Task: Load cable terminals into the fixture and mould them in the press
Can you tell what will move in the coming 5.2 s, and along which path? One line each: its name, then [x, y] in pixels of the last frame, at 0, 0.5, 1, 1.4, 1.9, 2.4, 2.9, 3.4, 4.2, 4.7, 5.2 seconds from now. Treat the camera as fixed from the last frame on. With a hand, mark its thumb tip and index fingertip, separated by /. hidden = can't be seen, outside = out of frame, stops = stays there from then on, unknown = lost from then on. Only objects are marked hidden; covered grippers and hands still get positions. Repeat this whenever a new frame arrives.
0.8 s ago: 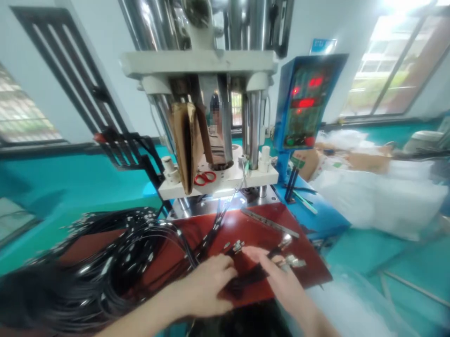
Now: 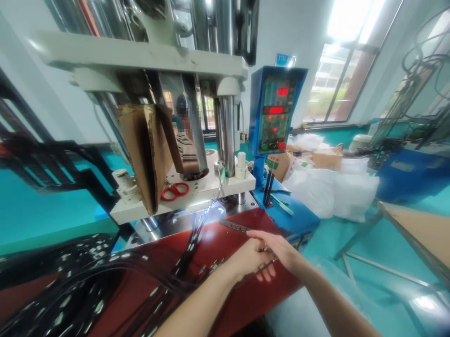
bunch of black cables with metal terminals: [184, 286] [173, 281] [173, 288] [170, 287] [174, 290] [174, 290] [176, 285] [178, 284] [177, 284] [179, 283] [179, 281]
long metal fixture bar: [243, 228] [243, 228] [243, 228] [261, 241] [261, 233] [258, 231] [267, 233] [263, 235] stops
left hand: [275, 255]/[277, 259] [272, 251]/[274, 255] [262, 254]/[260, 247] [262, 253]/[260, 251] [265, 261]/[263, 261] [264, 257]/[262, 257] [261, 250]/[259, 254] [266, 252]/[260, 261] [262, 247]/[254, 247] [260, 249]/[257, 255] [260, 251]/[259, 258]
right hand: [264, 230]/[250, 231] [254, 231]/[243, 233] [268, 250]/[263, 244] [268, 245]/[270, 261] [271, 246]/[270, 263] [268, 246]/[265, 257] [275, 247]/[267, 256] [271, 248]/[266, 260] [271, 249]/[269, 260] [271, 250]/[267, 259] [270, 251]/[263, 254]

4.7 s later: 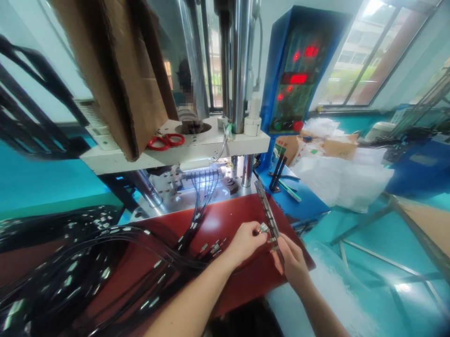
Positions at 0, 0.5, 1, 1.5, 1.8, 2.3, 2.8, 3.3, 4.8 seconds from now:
long metal fixture bar: [270, 221] [268, 222] [266, 223] [264, 224] [260, 225] [266, 225] [266, 226] [260, 226] [254, 226]
left hand: [266, 234]/[262, 240] [265, 237]/[264, 243] [265, 233]/[260, 238] [263, 232]/[258, 234] [262, 233]/[256, 233] [255, 218]/[247, 218] [259, 222]/[252, 231] [258, 221]/[256, 230] [246, 212]/[245, 216]
right hand: [277, 237]/[272, 244] [276, 238]/[269, 240] [273, 235]/[265, 236] [274, 239]/[267, 228] [271, 240]/[264, 228] [276, 237]/[269, 226] [277, 238]/[269, 228] [272, 241]/[265, 228] [268, 239]/[263, 228]

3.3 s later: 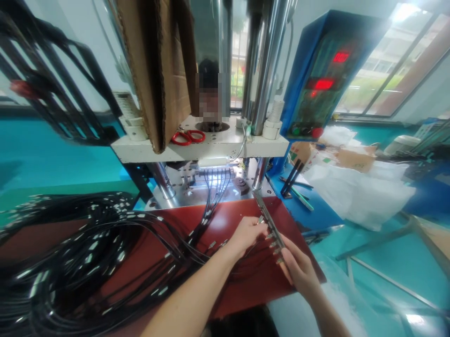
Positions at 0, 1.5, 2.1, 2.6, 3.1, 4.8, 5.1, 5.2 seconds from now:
bunch of black cables with metal terminals: [193, 250] [193, 249] [192, 248] [190, 251] [204, 261] hidden hidden hidden
bunch of black cables with metal terminals: [198, 231] [198, 231] [198, 231] [198, 231] [185, 224] [202, 210] [231, 216] [234, 218]
long metal fixture bar: [274, 231] [272, 230] [272, 230] [268, 233] [262, 227] [265, 235] stops
long metal fixture bar: [215, 171] [215, 171] [215, 171] [215, 171] [215, 171] [227, 172] [235, 178] [237, 178]
left hand: [270, 225]/[267, 234] [257, 215]/[255, 218] [256, 214]/[253, 220] [252, 216]/[250, 220] [219, 198]/[213, 193] [220, 197]/[223, 197] [239, 193]/[256, 201] [242, 194]/[259, 202]
right hand: [283, 248]/[275, 234] [279, 245]/[273, 233] [282, 246]/[275, 234] [277, 246]/[270, 234] [272, 245]/[272, 244] [238, 155]/[235, 158] [254, 171]/[252, 174] [257, 172]/[255, 175]

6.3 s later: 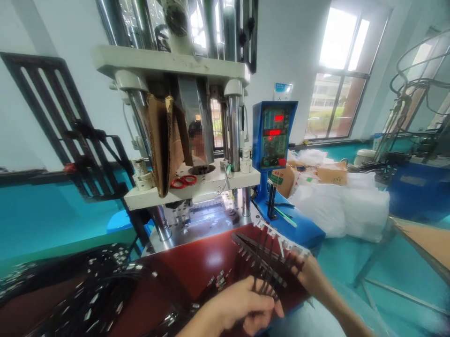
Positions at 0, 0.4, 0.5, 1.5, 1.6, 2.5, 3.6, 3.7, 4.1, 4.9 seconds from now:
bunch of black cables with metal terminals: [214, 298] [214, 298] [214, 298] [214, 298] [214, 298] [156, 298] [172, 258] [167, 248] [167, 230] [183, 236]
bunch of black cables with metal terminals: [262, 290] [270, 306] [271, 307] [157, 251] [134, 239] [101, 254] stops
long metal fixture bar: [259, 260] [259, 260] [259, 260] [259, 260] [259, 260] [259, 260] [216, 204] [215, 204] [212, 207] [204, 214]
left hand: [278, 303]/[282, 314] [284, 321]/[289, 334] [283, 318]/[287, 331] [97, 207]/[114, 213] [40, 198]/[63, 205] [157, 309]/[167, 268] [183, 256]/[187, 256] [180, 246]/[186, 246] [180, 227]/[184, 228] [208, 228]/[201, 229]

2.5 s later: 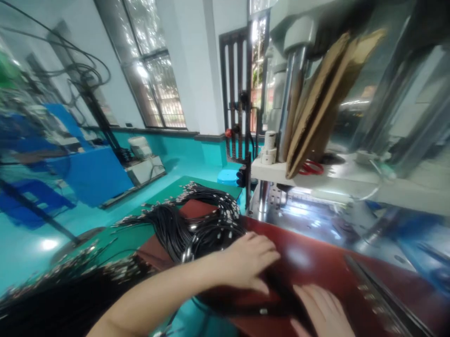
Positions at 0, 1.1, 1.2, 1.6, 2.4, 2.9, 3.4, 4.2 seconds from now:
bunch of black cables with metal terminals: [271, 276] [267, 240] [267, 234] [265, 221] [274, 230] [273, 238] [275, 242] [276, 245]
long metal fixture bar: [383, 301] [323, 208] [322, 208] [315, 209] [303, 212] hidden hidden hidden
left hand: [269, 285]/[277, 251] [288, 247]/[290, 249] [284, 235]/[288, 238] [283, 214]/[285, 216] [315, 233]/[302, 227] [295, 211]/[304, 208] [299, 214]/[307, 211] [302, 215]/[306, 212]
right hand: [301, 313]/[297, 290] [342, 214]/[343, 213] unknown

